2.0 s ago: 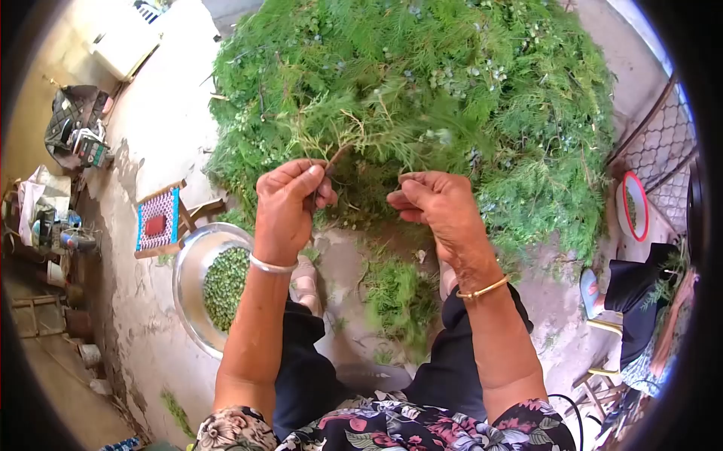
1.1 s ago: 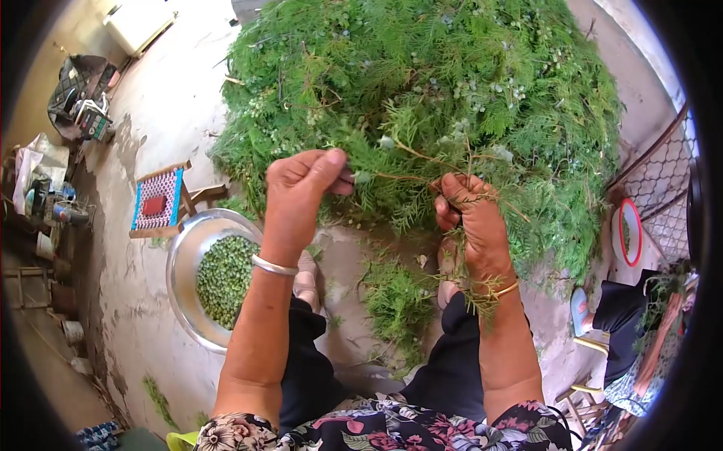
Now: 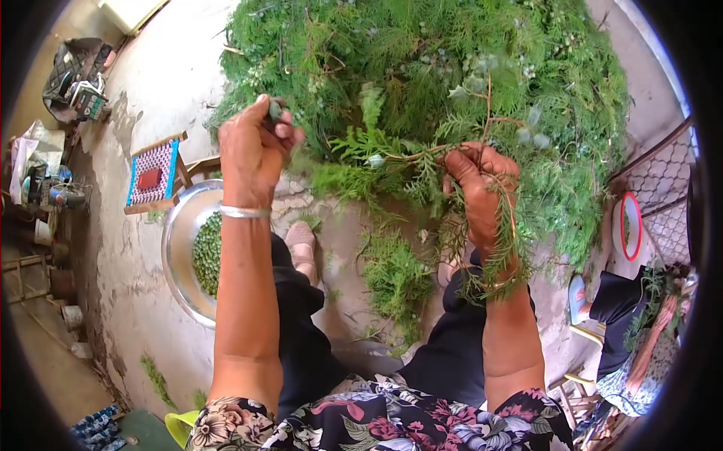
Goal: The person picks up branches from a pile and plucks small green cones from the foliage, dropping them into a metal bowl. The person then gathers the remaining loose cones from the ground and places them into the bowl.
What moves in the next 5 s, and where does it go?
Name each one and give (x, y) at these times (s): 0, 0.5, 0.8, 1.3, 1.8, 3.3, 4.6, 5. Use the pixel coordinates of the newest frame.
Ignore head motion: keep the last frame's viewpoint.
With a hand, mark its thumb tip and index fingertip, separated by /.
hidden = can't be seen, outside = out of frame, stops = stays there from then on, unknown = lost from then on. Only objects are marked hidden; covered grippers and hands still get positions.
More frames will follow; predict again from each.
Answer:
thin cypress sprig with cones: (446, 152) (460, 152) (468, 154) (466, 146) (424, 149) (395, 177) (445, 158) (437, 155)
handful of green cones: (275, 112) hidden hidden hidden hidden hidden (360, 147) (371, 158)
left hand: (266, 95)/(274, 105) (380, 156)/(380, 146) (391, 179)/(390, 169) (382, 155)/(383, 164) (345, 124)/(349, 131) (362, 114)/(359, 117) (345, 114)/(374, 121) (408, 155)/(417, 161)
right hand: (450, 154)/(446, 159) (461, 151)/(458, 157) (456, 154)/(454, 160) (452, 151)/(449, 160) (418, 156)/(411, 172) (412, 200)/(398, 187) (431, 159)/(427, 171) (413, 173)/(412, 165)

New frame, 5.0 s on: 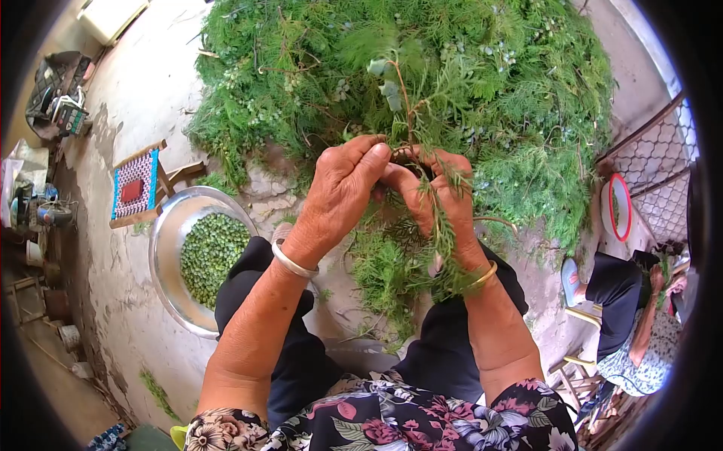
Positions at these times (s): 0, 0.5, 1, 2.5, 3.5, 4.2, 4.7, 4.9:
thin cypress sprig with cones: (416, 147) (433, 144) (434, 149) (374, 166) (383, 159) (384, 163) (396, 157) (412, 155)
handful of green cones: (347, 154) (362, 167) (377, 181) (315, 147) hidden (323, 166) (268, 139) (250, 131)
left hand: (385, 149)/(396, 154) (384, 151)/(388, 141) (380, 149)/(388, 145) (306, 120)/(318, 124) (338, 124)/(336, 123) (339, 122)/(335, 121) (297, 105)/(292, 112) (241, 102)/(251, 106)
right hand: (392, 167)/(390, 158) (404, 155)/(413, 153) (406, 157)/(413, 157) (364, 178)/(375, 207) (377, 196)/(379, 188) (383, 202)/(374, 184) (383, 196)/(388, 201) (406, 201)/(397, 175)

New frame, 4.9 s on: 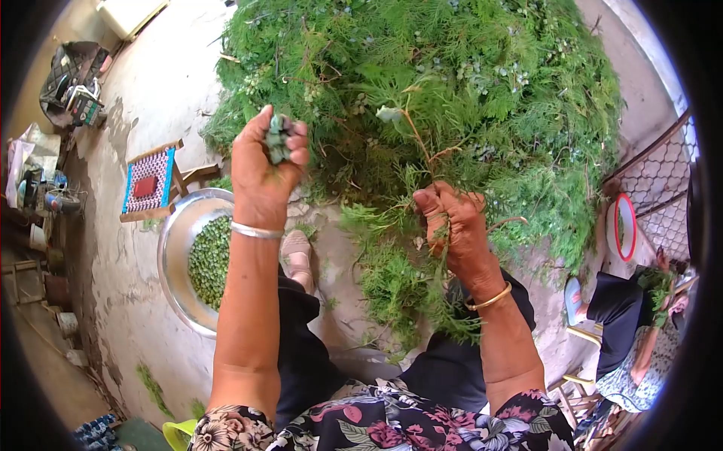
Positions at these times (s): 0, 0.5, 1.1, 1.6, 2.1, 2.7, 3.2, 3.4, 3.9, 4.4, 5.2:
thin cypress sprig with cones: (429, 171) (410, 182) (413, 171) (484, 203) (479, 182) (498, 247) (499, 242) (495, 229) (501, 176) (476, 223) hidden
bushy cypress branch with cones: (395, 295) (395, 295) (395, 295) (395, 295) (395, 295) (395, 295) (403, 287) (409, 286) (304, 85) (396, 105) (411, 115)
handful of green cones: (277, 139) (343, 164) (274, 154) (192, 195) hidden hidden hidden hidden hidden hidden hidden
left hand: (270, 109)/(279, 114) (339, 123)/(355, 138) (278, 114)/(277, 116) (195, 167)/(196, 167) (162, 244)/(160, 231) (328, 264)/(323, 254) (397, 326)/(392, 330) (388, 295)/(388, 295) (272, 123)/(278, 113) (377, 173)/(381, 159) (398, 220)/(398, 205)
right hand: (422, 215)/(415, 190) (415, 217)/(410, 207) (418, 205)/(424, 204) (514, 160)/(486, 190) (521, 146)/(501, 166) (532, 150)/(520, 156) (527, 148)/(514, 157) (523, 146)/(509, 159) (496, 148)/(489, 150) (398, 188)/(391, 164) (405, 178)/(392, 185)

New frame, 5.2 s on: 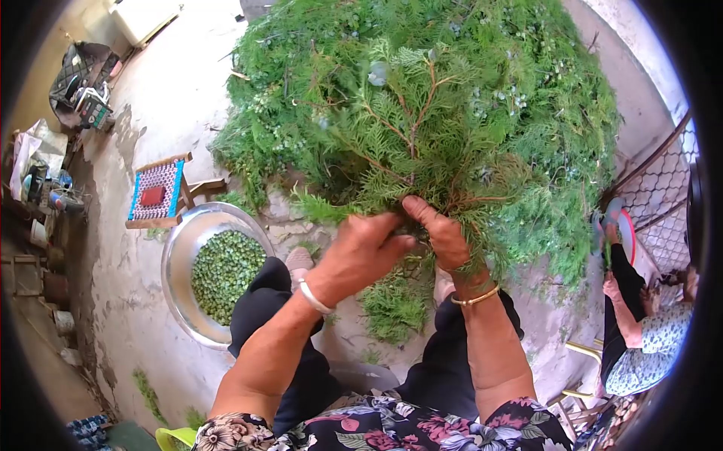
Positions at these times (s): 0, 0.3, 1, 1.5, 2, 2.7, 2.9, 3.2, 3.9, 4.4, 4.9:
bushy cypress branch with cones: (412, 141) (403, 141) (395, 161) (396, 165) (402, 173) (395, 171) (399, 171) (402, 174) (418, 172) (410, 178) (420, 181)
left hand: (399, 238)/(399, 224) (380, 198)/(369, 176) (376, 169)/(374, 154) (383, 181)/(379, 168) (340, 141)/(357, 154) (372, 179)/(364, 187) (379, 178)/(372, 178) (384, 197)/(376, 192) (369, 216)/(390, 190) (345, 161)/(345, 131) (390, 193)/(389, 172)
right hand: (405, 199)/(393, 206) (401, 207)/(403, 201) (403, 220)/(409, 201) (409, 230)/(407, 212) (448, 226)/(414, 206) (420, 225)/(403, 217) (454, 214)/(415, 222) (407, 239)/(405, 219) (429, 214)/(419, 222) (410, 232)/(415, 219) (450, 212)/(414, 215)

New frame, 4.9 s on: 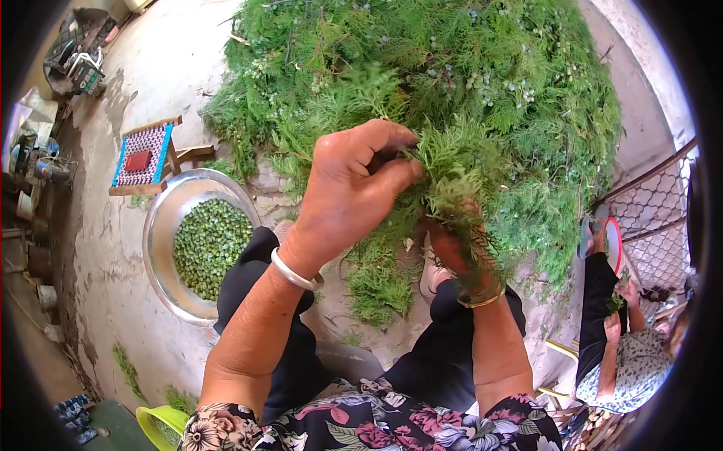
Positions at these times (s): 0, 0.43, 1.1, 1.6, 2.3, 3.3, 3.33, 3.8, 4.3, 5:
bushy cypress branch with cones: (435, 158) (432, 164) (423, 169) (426, 135) (448, 132) (410, 151) (411, 151) (451, 155) (427, 156) (405, 178)
handful of green cones: hidden hidden hidden (261, 124) hidden hidden hidden (276, 151) (307, 169) (302, 157)
left hand: (407, 166)/(407, 142) (398, 182)/(406, 163) (393, 142)/(377, 143) (239, 95)/(254, 100) (345, 148)/(343, 146) (320, 119)/(322, 137) (316, 117)/(318, 135) (278, 108)/(287, 112) (334, 123)/(342, 128) (317, 104)/(315, 130)
right hand: (463, 193)/(424, 193) (424, 222)/(413, 207) (417, 209)/(413, 187) (451, 176)/(448, 170) (471, 178)/(459, 168) (441, 190)/(427, 187) (442, 191)/(427, 189) (503, 197)/(483, 182) (472, 202)/(456, 197) (452, 207)/(437, 209)

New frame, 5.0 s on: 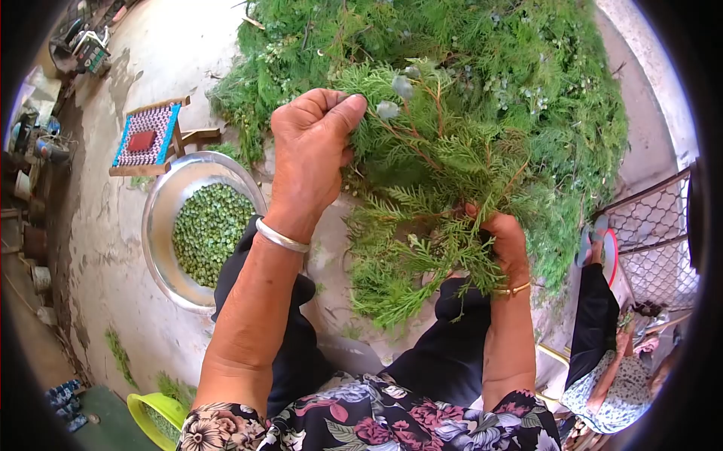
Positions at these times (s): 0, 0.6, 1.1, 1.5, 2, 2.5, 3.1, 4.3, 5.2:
bushy cypress branch with cones: (435, 175) (527, 172) (483, 156) (428, 162) (423, 167) (414, 167) (432, 148) (474, 141) (486, 217)
handful of green cones: (337, 145) (331, 135) (305, 123) (324, 118) (345, 114) (328, 118) (305, 123) (210, 103) hidden
left hand: (356, 92)/(352, 118) (331, 91)/(348, 107) (307, 83)/(318, 92) (370, 111)/(369, 106) (365, 111)/(358, 106) (337, 96)/(332, 107) (295, 77)/(312, 94) (199, 82)/(215, 77) (335, 357)/(326, 328)
right hand: (474, 207)/(457, 208) (538, 207)/(522, 220) (508, 190)/(488, 185) (455, 204)/(442, 202) (436, 214)/(430, 209) (435, 236)/(425, 202) (457, 204)/(462, 184) (508, 191)/(494, 191) (473, 293)/(434, 271)

